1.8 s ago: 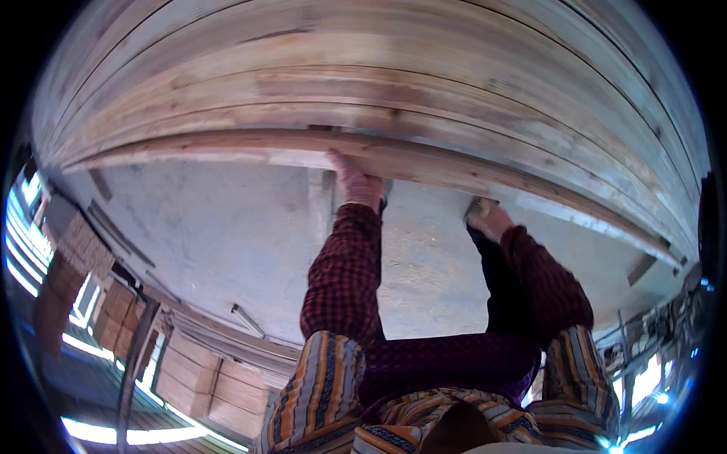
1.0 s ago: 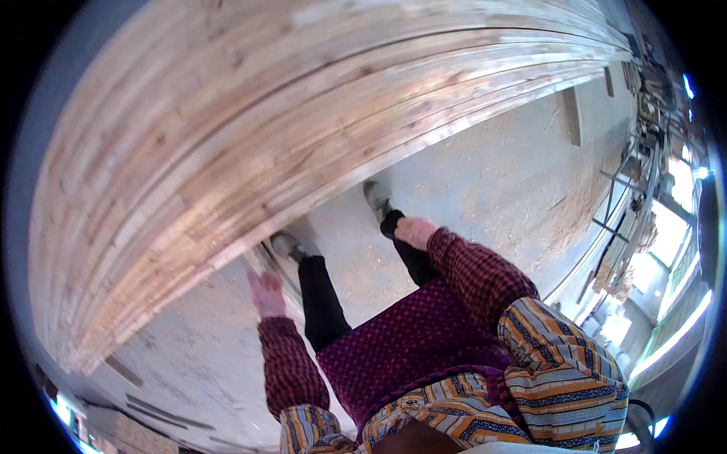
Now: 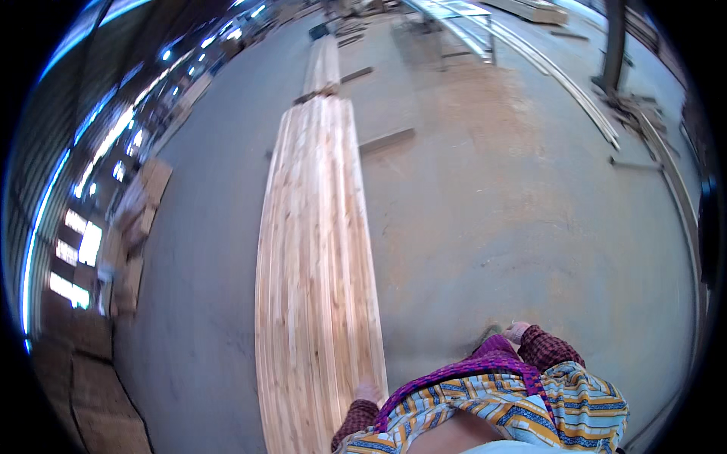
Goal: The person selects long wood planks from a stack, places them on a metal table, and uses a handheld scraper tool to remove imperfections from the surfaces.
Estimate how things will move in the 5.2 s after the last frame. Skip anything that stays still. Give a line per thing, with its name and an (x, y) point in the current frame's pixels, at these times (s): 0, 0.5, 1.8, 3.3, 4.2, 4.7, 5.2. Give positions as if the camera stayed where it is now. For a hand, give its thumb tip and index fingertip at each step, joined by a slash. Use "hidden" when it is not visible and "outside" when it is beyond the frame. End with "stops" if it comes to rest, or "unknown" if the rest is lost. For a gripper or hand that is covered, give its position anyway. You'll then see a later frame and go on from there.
long pale wood plank: hidden (493, 55) (493, 55) (476, 23) (461, 13) (460, 11) (454, 5)
left hand: (371, 375)/(374, 375) (397, 277)/(393, 284) (521, 77)/(509, 81) (514, 79)/(511, 84) (484, 48)/(482, 52) (465, 20)/(461, 23) (457, 17)/(452, 18)
right hand: (499, 336)/(505, 333) (507, 291)/(510, 294) (604, 152)/(605, 157) (491, 49)/(491, 52) (501, 40)/(502, 41) (510, 39)/(511, 42) (508, 35)/(510, 37)

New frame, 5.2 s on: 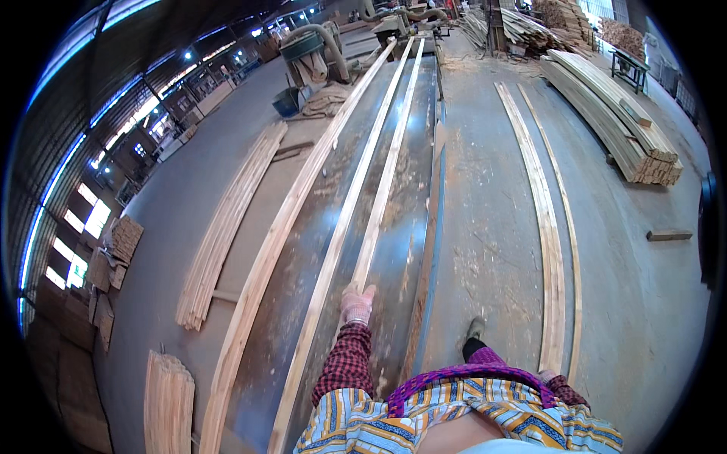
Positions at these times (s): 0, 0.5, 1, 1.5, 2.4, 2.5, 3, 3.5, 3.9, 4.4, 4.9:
curved scraper knife with wooden handle: (326, 168) (326, 168) (326, 168) (326, 168) (338, 170) (339, 180) (391, 140) (478, 126) (479, 112) (466, 93) (425, 55)
long pale wood plank: (379, 210) (383, 173) (390, 160) (399, 160) stops
long wood plank with yellowish patch: (337, 241) (337, 241) (337, 241) (365, 228) (425, 245) (422, 243) (398, 208) (377, 161) (384, 131) (390, 140) (387, 125)
left hand: (369, 290)/(351, 287) (371, 276)/(352, 276) (385, 297)/(368, 301) (375, 213)/(359, 216) (385, 234)/(367, 236) (386, 235)/(368, 237) (379, 222)/(360, 226) (398, 124)/(389, 127) (404, 98)/(394, 98) (405, 98)/(400, 100) (410, 78)/(402, 80)
right hand: (530, 375)/(533, 379) (469, 218)/(471, 219) (390, 184)/(384, 181) (363, 163)/(359, 163) (341, 156)/(335, 157) (341, 157)/(339, 158) (389, 123)/(387, 126) (477, 116)/(478, 119) (476, 102)/(477, 105) (462, 82)/(463, 84) (428, 46)/(427, 47)

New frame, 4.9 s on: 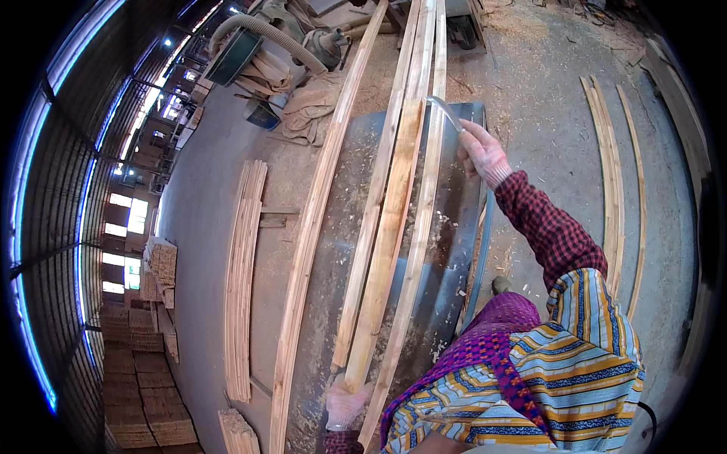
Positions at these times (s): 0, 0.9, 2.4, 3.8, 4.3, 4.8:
curved scraper knife with wooden handle: (453, 118) (410, 139) (410, 259) (390, 228) (447, 244) (463, 271)
long wood plank with yellowish patch: (384, 255) (366, 240) (377, 266) (364, 257) (378, 278) (392, 300)
left hand: (368, 386)/(354, 377) (354, 397)/(343, 388) (367, 384)/(354, 378) (361, 368)/(354, 356) (378, 332)/(362, 328) (397, 346)/(371, 345)
right hand: (464, 133)/(458, 124) (429, 158)/(429, 130) (422, 277)/(414, 250) (399, 260)/(393, 230) (459, 258)/(455, 238) (478, 281)/(469, 266)

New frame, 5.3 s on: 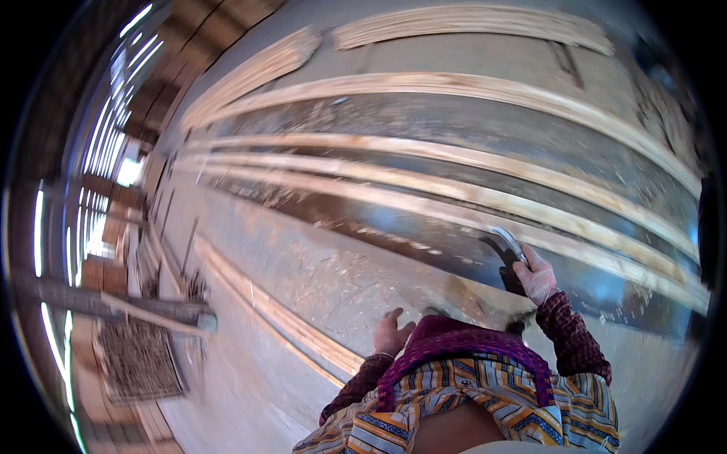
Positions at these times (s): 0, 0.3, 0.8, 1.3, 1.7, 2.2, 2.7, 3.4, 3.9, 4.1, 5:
curved scraper knife with wooden handle: (512, 245) (413, 180) (364, 110) stops
long pale wood plank: (420, 205) (420, 205) (420, 205) (420, 205) (420, 205) (315, 194) (328, 198) (323, 201) (324, 201) (307, 199) (285, 193)
long wood plank with yellowish patch: (420, 182) (420, 182) (420, 182) (285, 166) (292, 180) (316, 179) (323, 181) (330, 197) (331, 199) (312, 197) (289, 189)
long pinkish wood plank: (420, 148) (420, 148) (420, 148) (420, 148) (420, 148) (420, 148) (420, 148) (420, 148) (420, 148) (420, 148) (291, 173)
left hand: (413, 323)/(400, 309) (349, 334)/(340, 332) (301, 296)/(298, 299) (257, 214)/(256, 210) (262, 182)/(264, 172) (281, 179)/(282, 174) (289, 183)/(294, 176) (282, 199)/(281, 188) (283, 200)/(285, 189) (272, 194)/(274, 181) (272, 195)/(273, 185)
right hand: (517, 265)/(521, 244) (416, 199)/(414, 179) (327, 141)/(326, 128) (292, 176)/(295, 164) (305, 185)/(308, 184) (307, 206)/(314, 187) (308, 204)/(309, 202) (330, 210)/(341, 201) (331, 211)/(342, 202) (314, 195)/(327, 186) (295, 175)/(303, 173)

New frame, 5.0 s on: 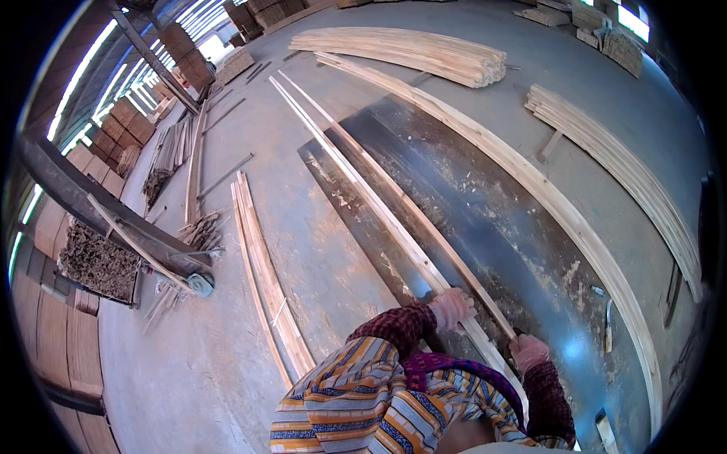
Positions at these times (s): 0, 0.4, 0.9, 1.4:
long pale wood plank: (462, 323) (475, 334) (471, 350) (500, 385)
long wood plank with yellowish patch: (470, 321) (482, 329) (475, 346) (509, 385)
long pinkish wood plank: (475, 286) (493, 326) (488, 340) (526, 394)
left hand: (458, 331)/(467, 314) (466, 330)/(477, 304) (445, 331)/(467, 305) (439, 311)/(438, 297)
right hand: (513, 344)/(519, 345) (519, 366)/(524, 364) (508, 368)/(506, 369) (515, 396)/(533, 386)

